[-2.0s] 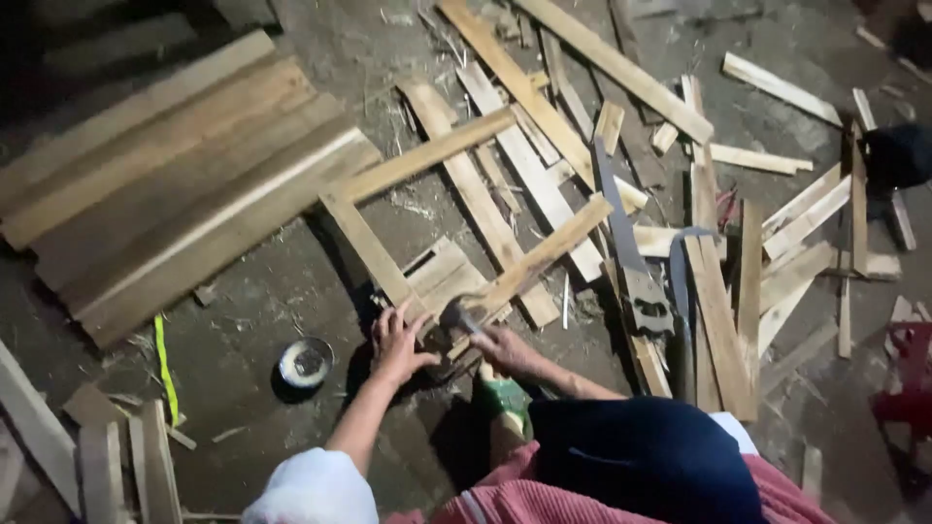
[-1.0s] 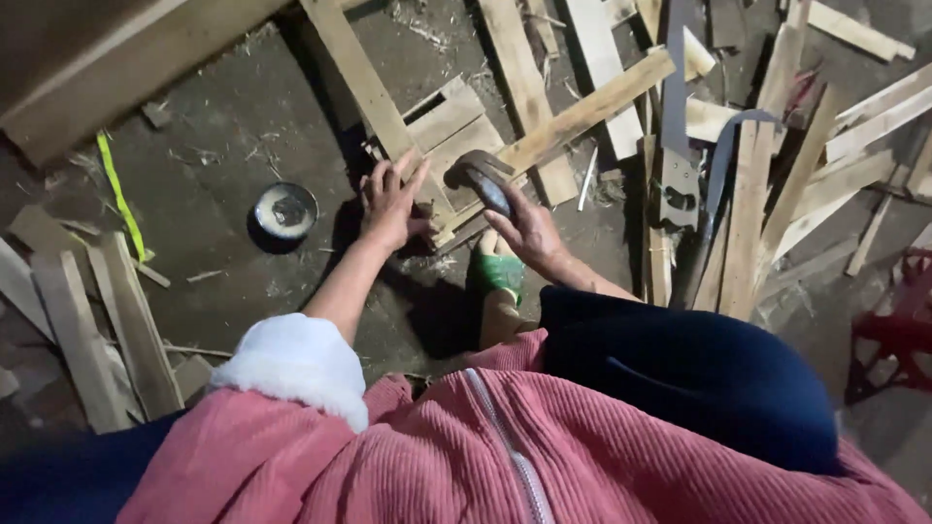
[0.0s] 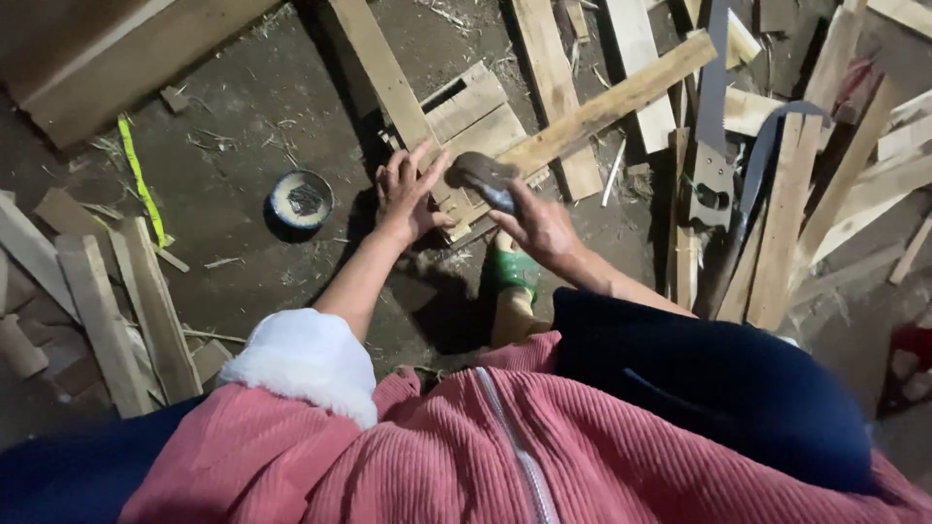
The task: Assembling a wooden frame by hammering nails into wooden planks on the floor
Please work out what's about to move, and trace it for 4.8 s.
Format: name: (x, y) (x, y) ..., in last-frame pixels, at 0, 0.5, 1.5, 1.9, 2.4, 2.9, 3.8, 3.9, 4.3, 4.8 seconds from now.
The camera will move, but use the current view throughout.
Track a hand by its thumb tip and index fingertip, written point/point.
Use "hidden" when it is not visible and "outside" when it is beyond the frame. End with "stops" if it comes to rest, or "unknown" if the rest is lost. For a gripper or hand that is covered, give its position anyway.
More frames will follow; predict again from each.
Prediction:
claw hammer: (497, 191) (491, 201) (499, 195) (509, 192) (512, 191) (507, 194) (502, 188) (496, 192) (499, 191) (524, 179)
U-shaped wooden plank frame: (387, 79) (389, 76) (387, 76) (392, 65) (411, 76) (406, 66) (395, 103) stops
right hand: (486, 216)/(500, 194) (485, 222)/(493, 194) (497, 204)/(499, 217) (511, 205)/(507, 204) (514, 203)/(506, 221) (509, 204)/(500, 221) (496, 203)/(494, 213) (498, 200)/(491, 216) (501, 195)/(497, 214) (525, 178)/(512, 202)

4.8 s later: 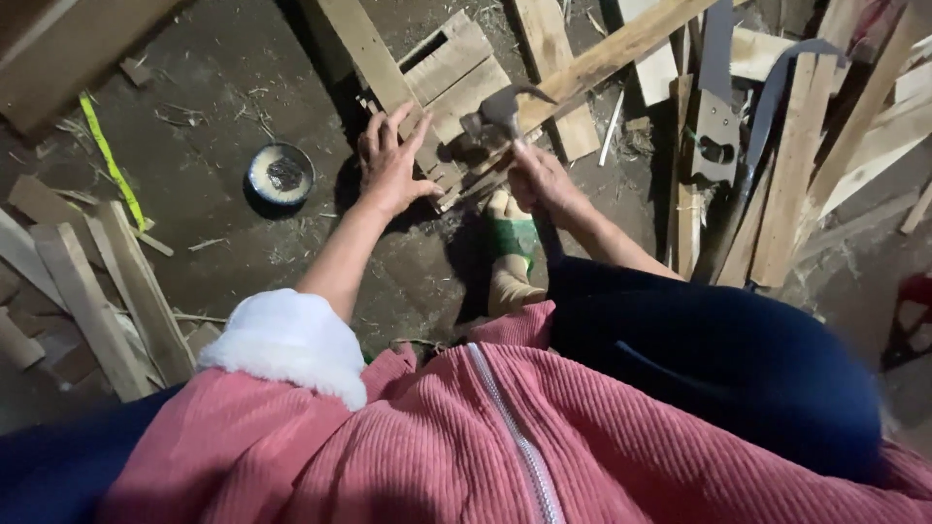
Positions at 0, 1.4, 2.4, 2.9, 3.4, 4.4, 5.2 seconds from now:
claw hammer: (517, 143) (501, 143) (500, 157) (495, 156) (506, 171) (507, 193) (580, 183)
left hand: (442, 193)/(431, 114) (445, 195)/(431, 119) (437, 188)/(438, 115) (439, 191)/(442, 118) (452, 196)/(441, 113) (444, 192)/(446, 118) (415, 170)/(391, 172)
right hand: (517, 141)/(505, 168) (482, 173)/(492, 129) (485, 178)/(505, 159) (481, 170)/(498, 152) (496, 195)/(511, 170) (499, 214)/(513, 193) (560, 190)/(569, 197)

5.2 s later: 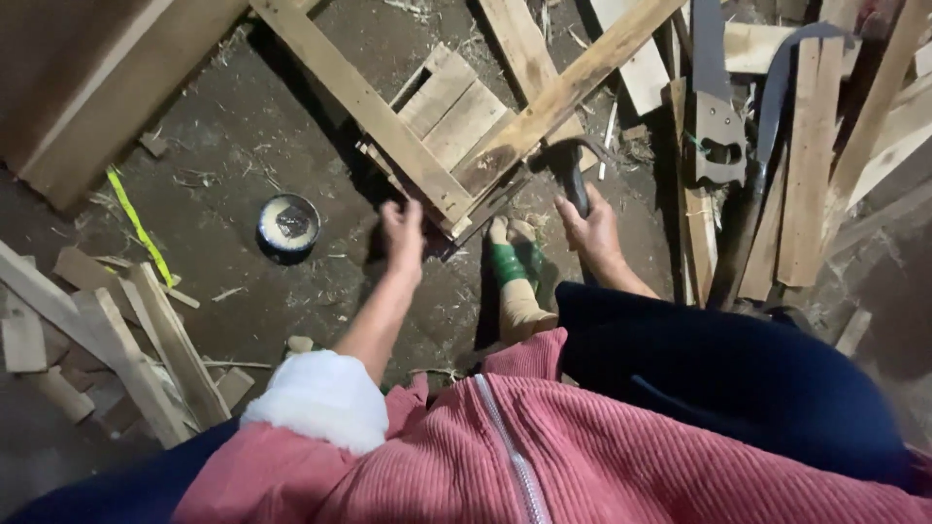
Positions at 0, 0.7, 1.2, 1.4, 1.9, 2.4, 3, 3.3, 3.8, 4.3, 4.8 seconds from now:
claw hammer: (577, 191) (563, 182) (532, 151) (529, 150) (509, 151) (480, 160) (559, 149) (552, 138) (529, 134) (462, 131) (460, 133)
U-shaped wooden plank frame: (361, 105) (356, 97) (320, 65) (330, 66) (338, 58) (338, 54) (339, 58) stops
left hand: (416, 198)/(395, 202) (388, 128)/(353, 119) (324, 84)/(305, 73) (337, 90)/(320, 78) (426, 165)/(416, 155) (434, 172)/(403, 127) (433, 179)/(393, 109) (430, 167)/(386, 101) (422, 161)/(385, 95) stops
right hand: (558, 200)/(568, 206) (544, 196)/(556, 204) (508, 163)/(524, 158) (503, 166)/(520, 162) (490, 169)/(506, 162) (466, 182)/(479, 152) (548, 156)/(552, 170) (539, 140)/(543, 158) (500, 148)/(517, 133) (449, 154)/(467, 125) (456, 159)/(467, 134)

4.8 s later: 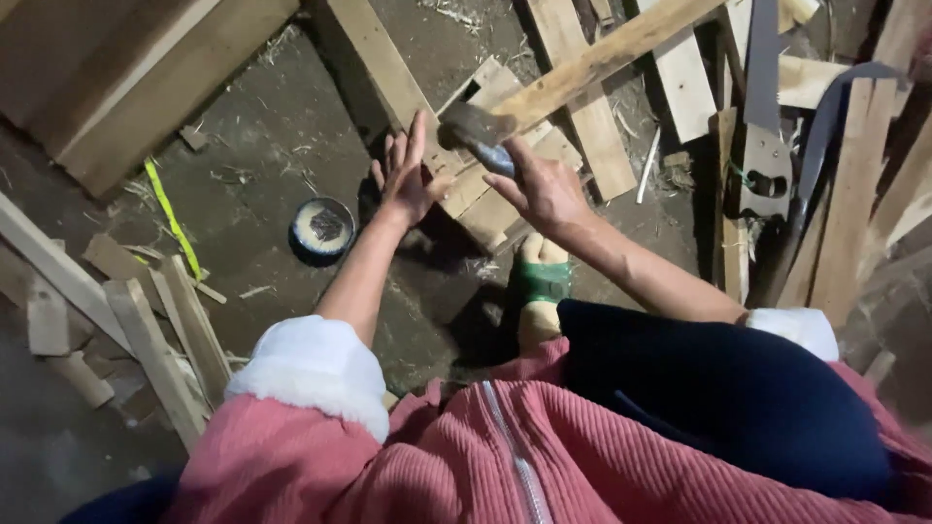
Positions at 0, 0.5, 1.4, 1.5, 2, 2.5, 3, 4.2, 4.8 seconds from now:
claw hammer: (494, 154) (491, 158) (487, 163) (483, 148) (492, 131) (491, 136) (514, 125) (521, 129) (487, 158)
right hand: (488, 180)/(501, 155) (481, 182)/(499, 156) (485, 185)/(506, 166) (484, 174)/(502, 149) (478, 156)/(500, 126) (478, 160)/(498, 132) (498, 154)/(517, 120) (495, 166)/(523, 124) (490, 188)/(508, 151)

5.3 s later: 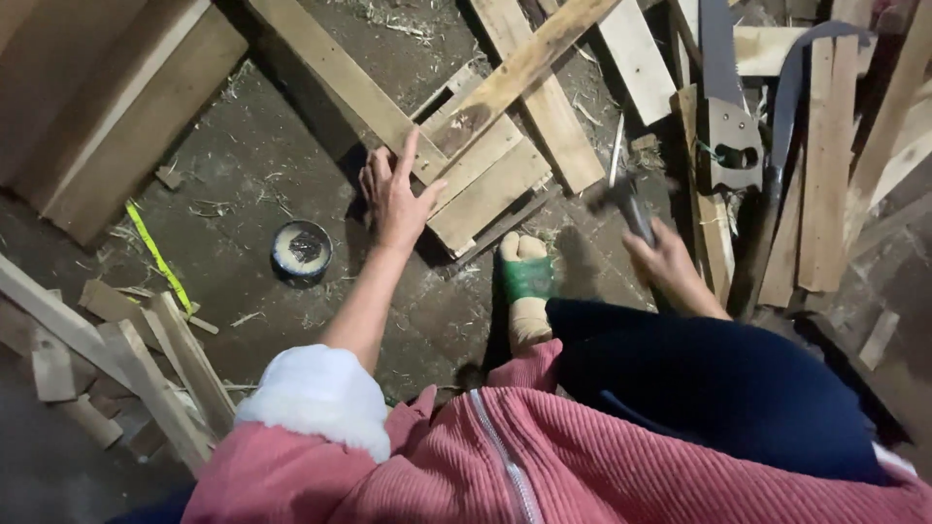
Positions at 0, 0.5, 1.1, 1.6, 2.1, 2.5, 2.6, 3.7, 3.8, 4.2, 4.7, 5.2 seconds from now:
claw hammer: (638, 221) (627, 260) (627, 260) (627, 260) (627, 260) (627, 260) (627, 260) (627, 260) (627, 260) (627, 260) (657, 288) (547, 200)
U-shaped wooden plank frame: (341, 77) (345, 66) (359, 9) outside (376, 19) (376, 59) (374, 57) (334, 138) (336, 143) (335, 154) (333, 166) (339, 157)
left hand: (448, 185)/(419, 129) (442, 170)/(429, 127) (462, 102)/(418, 44) (418, 35)/outside (329, 42)/(321, 55) (375, 72)/(364, 58) (378, 71)/(364, 53) (339, 151)/(329, 140) (341, 150)/(343, 151) (320, 143)/(328, 154) (286, 157)/(290, 152) (455, 171)/(440, 141)
right hand: (622, 236)/(632, 243) (594, 223)/(596, 225) (499, 36)/(481, 39) outside (501, 15)/(490, 24) (518, 104)/(524, 119) (515, 110)/(521, 120) (480, 92)/(504, 79) (500, 97)/(516, 92) (607, 238)/(616, 233) (638, 302)/(662, 297) (538, 223)/(547, 199)

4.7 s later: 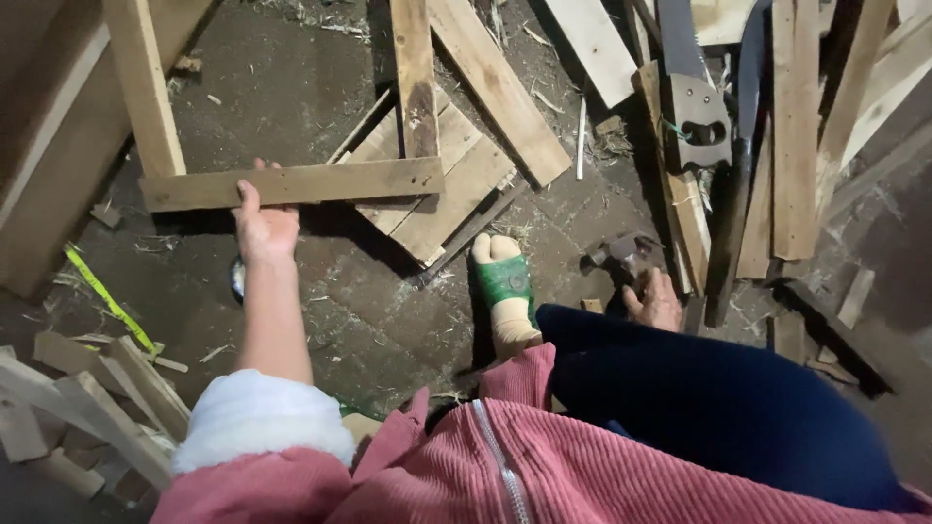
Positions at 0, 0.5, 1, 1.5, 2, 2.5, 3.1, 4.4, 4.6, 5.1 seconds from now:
claw hammer: (638, 277) (514, 206) (477, 191) (478, 174) (483, 153) (477, 193) (467, 193) (469, 158) (471, 164) (474, 156)
left hand: (240, 182)/(245, 175) (416, 183)/(397, 155) (424, 190)/(421, 150) (436, 194)/(418, 161) (434, 192)/(423, 150) (423, 188)/(421, 151) (434, 192)/(423, 148) stops
right hand: (620, 292)/(644, 285) (507, 231)/(514, 204) (471, 219)/(478, 194) (478, 217)/(490, 194) (481, 201)/(504, 167) (478, 222)/(484, 195) (479, 215)/(485, 192) (477, 189)/(489, 158) (470, 195)/(486, 160) (468, 196)/(502, 182)

